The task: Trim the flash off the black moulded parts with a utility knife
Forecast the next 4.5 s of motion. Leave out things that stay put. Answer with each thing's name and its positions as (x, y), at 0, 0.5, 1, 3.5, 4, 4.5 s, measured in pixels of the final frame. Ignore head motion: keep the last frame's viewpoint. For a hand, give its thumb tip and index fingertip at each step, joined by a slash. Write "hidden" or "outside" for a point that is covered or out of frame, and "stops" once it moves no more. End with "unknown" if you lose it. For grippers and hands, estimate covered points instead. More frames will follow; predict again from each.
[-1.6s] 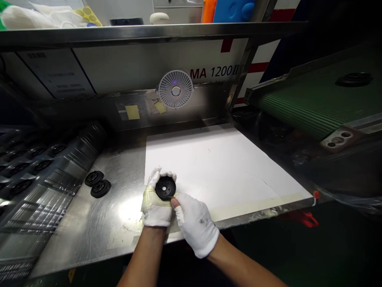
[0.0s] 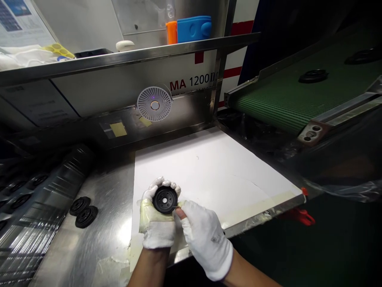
black round moulded part: (165, 200) (172, 198) (176, 197) hidden (67, 238) (67, 238)
black round moulded part: (313, 76) (313, 76) (313, 76) hidden (165, 205) (143, 208)
utility knife: (177, 208) (192, 201) (198, 198) hidden (162, 187) (164, 211)
left hand: (158, 186)/(160, 181) (170, 180)/(173, 175) (176, 179)/(179, 174) unknown
right hand: (181, 209)/(181, 219) (198, 203)/(196, 212) (203, 202)/(205, 213) (280, 74)/(284, 76) (162, 197)/(163, 196) (166, 216)/(172, 225)

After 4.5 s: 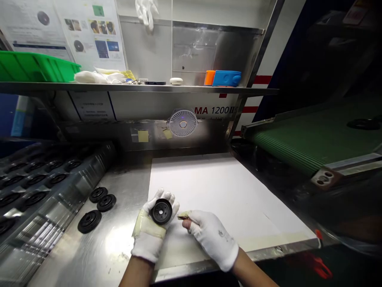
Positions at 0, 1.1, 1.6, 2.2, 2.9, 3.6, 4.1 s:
black round moulded part: (161, 211) (170, 214) (170, 215) (169, 211) (173, 214) (177, 215) (178, 214)
left hand: (160, 200)/(160, 193) (165, 199)/(164, 196) (165, 202)/(168, 192) (164, 196)/(163, 193) (169, 201)/(169, 192) (173, 201)/(175, 195) (173, 201)/(176, 194)
right hand: (185, 222)/(189, 233) (182, 218)/(183, 227) (180, 224)/(179, 232) (179, 225)/(178, 234) (184, 225)/(183, 233) (190, 225)/(188, 231) (189, 226)/(186, 232)

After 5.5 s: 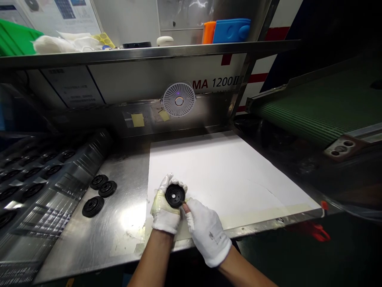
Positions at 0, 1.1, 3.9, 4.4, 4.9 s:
black round moulded part: (175, 195) (174, 197) (181, 199) (174, 197) (173, 205)
left hand: (171, 179)/(171, 178) (169, 186)/(171, 175) (171, 184)/(179, 181) (163, 185)/(173, 179) (169, 189)/(172, 181)

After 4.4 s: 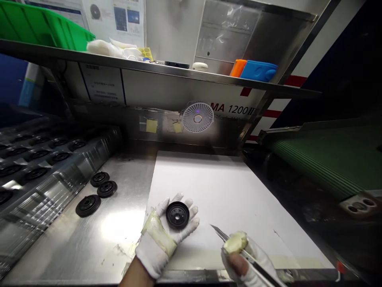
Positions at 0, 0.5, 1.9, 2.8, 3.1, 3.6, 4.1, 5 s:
black round moulded part: (177, 215) (176, 225) (182, 230) (181, 236) stops
utility knife: hidden (248, 259) (238, 258) (234, 258) (234, 257) (227, 252) stops
left hand: (168, 200)/(179, 195) (174, 206)/(178, 198) (178, 208)/(180, 201) (184, 224)/(188, 214) (186, 230)/(187, 217) (191, 237)/(186, 220) (189, 239)/(186, 220) (187, 228)/(184, 215)

